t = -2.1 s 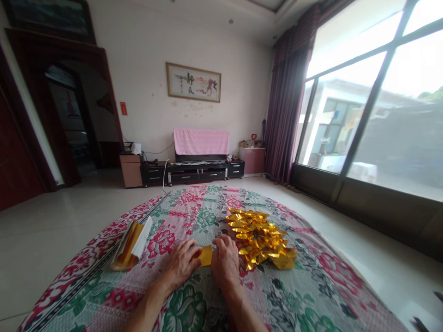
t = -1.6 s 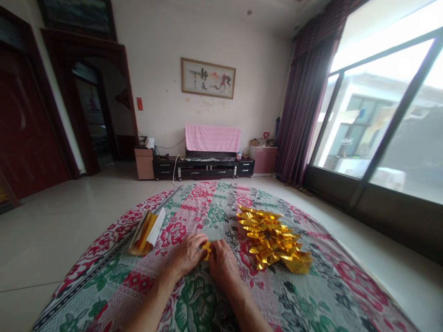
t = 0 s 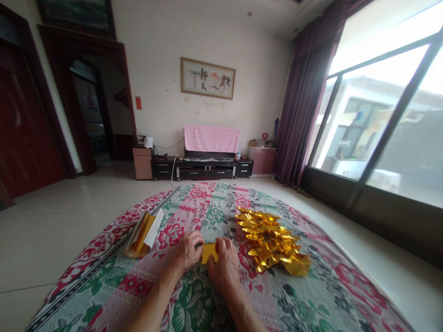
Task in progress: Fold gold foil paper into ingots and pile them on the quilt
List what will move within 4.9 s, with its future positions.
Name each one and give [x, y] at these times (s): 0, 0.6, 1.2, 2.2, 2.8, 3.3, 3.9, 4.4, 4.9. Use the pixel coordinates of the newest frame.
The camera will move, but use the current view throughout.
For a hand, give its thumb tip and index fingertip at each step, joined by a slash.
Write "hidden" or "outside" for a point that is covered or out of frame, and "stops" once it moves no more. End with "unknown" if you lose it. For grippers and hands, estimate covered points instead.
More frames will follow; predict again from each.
left hand: [200, 245]/[205, 245] [200, 246]/[205, 246] [198, 240]/[203, 241] [200, 254]/[204, 255] [202, 248]/[205, 249] [201, 246]/[202, 254] [200, 249]/[203, 249] stops
right hand: [216, 257]/[215, 241] [217, 256]/[216, 239] [216, 258]/[210, 248] [215, 254]/[212, 257] [217, 248]/[213, 249] stops

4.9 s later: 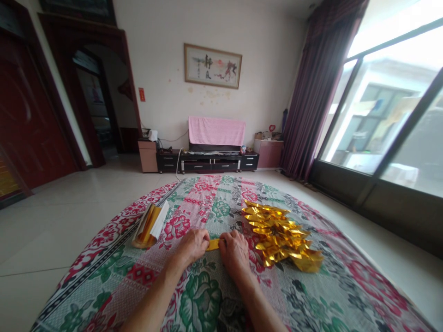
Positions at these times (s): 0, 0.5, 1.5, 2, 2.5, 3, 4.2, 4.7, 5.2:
gold foil paper sheet: [214, 243] [214, 243] [216, 252] [215, 250] [216, 241] stops
left hand: [206, 242]/[209, 243] [206, 240]/[209, 241] [204, 244]/[211, 247] [208, 234]/[214, 227] [212, 242]/[219, 235] [208, 241]/[213, 240] [210, 236]/[216, 237] [209, 238]/[215, 240] [208, 241]/[215, 241]
right hand: [223, 239]/[221, 241] [223, 239]/[221, 240] [225, 240]/[219, 231] [223, 242]/[216, 234] [226, 236]/[223, 233] [228, 242]/[223, 240] [229, 239]/[224, 238] [230, 243]/[224, 243] [230, 248]/[224, 247]

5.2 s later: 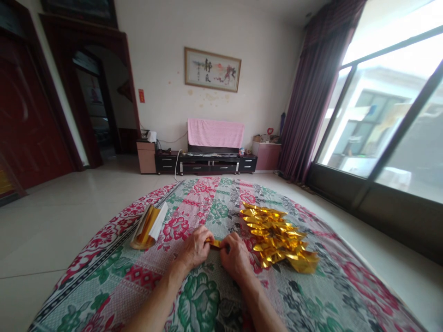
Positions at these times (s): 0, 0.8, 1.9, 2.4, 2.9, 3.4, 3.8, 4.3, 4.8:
left hand: [206, 243]/[213, 243] [205, 243]/[212, 245] [203, 244]/[213, 247] [204, 245]/[212, 248] [213, 238]/[211, 245] [213, 236]/[210, 244] [215, 237]/[210, 245] [215, 237]/[211, 244] [206, 236]/[210, 236]

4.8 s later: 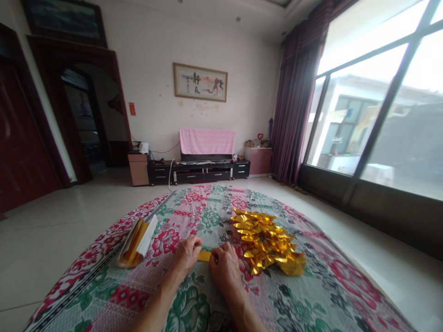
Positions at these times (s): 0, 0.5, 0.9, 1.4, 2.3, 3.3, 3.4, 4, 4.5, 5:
gold foil paper sheet: [206, 256] [207, 257] [207, 256] [209, 256] [208, 252] [211, 247] [209, 252] [209, 258] [208, 259] [208, 262]
left hand: [198, 247]/[202, 246] [203, 249]/[204, 253] [202, 251]/[204, 253] [202, 251]/[204, 252] [202, 242]/[205, 242] [202, 241]/[203, 231] [201, 240]/[202, 234] [202, 251]/[206, 253] [201, 254]/[207, 255] [199, 256]/[207, 257]
right hand: [216, 255]/[212, 259] [216, 254]/[212, 257] [214, 254]/[209, 260] [218, 256]/[215, 259] [219, 251]/[212, 252] [221, 246]/[215, 241] [219, 248]/[212, 245] [218, 253]/[212, 252] [216, 254]/[209, 253] [219, 256]/[213, 256]

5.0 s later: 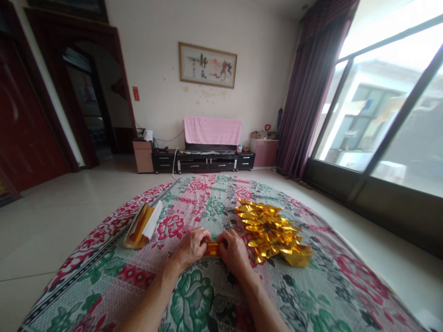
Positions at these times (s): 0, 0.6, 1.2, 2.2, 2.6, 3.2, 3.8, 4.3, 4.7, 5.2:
gold foil paper sheet: [213, 248] [213, 250] [212, 252] [215, 246] [215, 247] [216, 245] [218, 238] [215, 245] stops
left hand: [204, 243]/[211, 243] [203, 244]/[210, 246] [202, 245]/[209, 248] [205, 240]/[210, 243] [204, 242]/[211, 245] [210, 243]/[215, 241] [214, 233]/[213, 233] [214, 233]/[212, 242] stops
right hand: [224, 243]/[218, 243] [225, 247]/[219, 246] [225, 249]/[220, 248] [226, 240]/[220, 241] [227, 241]/[221, 243] [226, 238]/[221, 238] [220, 232]/[219, 228] [218, 234]/[216, 234] [218, 237]/[216, 237] [219, 238]/[215, 237]

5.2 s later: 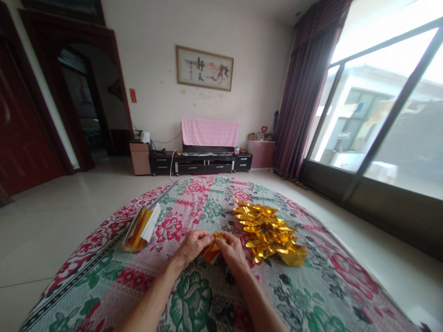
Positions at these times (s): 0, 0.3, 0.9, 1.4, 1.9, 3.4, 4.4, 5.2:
gold foil paper sheet: [213, 248] [213, 249] [212, 250] [212, 250] [213, 250] [213, 250] [215, 247] [211, 257]
left hand: [213, 237]/[213, 244] [213, 237]/[212, 244] [212, 237]/[209, 245] [213, 237]/[209, 246] [212, 246]/[215, 246] stops
right hand: [217, 239]/[213, 239] [218, 240]/[212, 239] [217, 237]/[213, 245] [217, 236]/[213, 244] [217, 234]/[214, 243] [217, 235]/[214, 241] [220, 233]/[216, 238] [215, 238]/[215, 248]

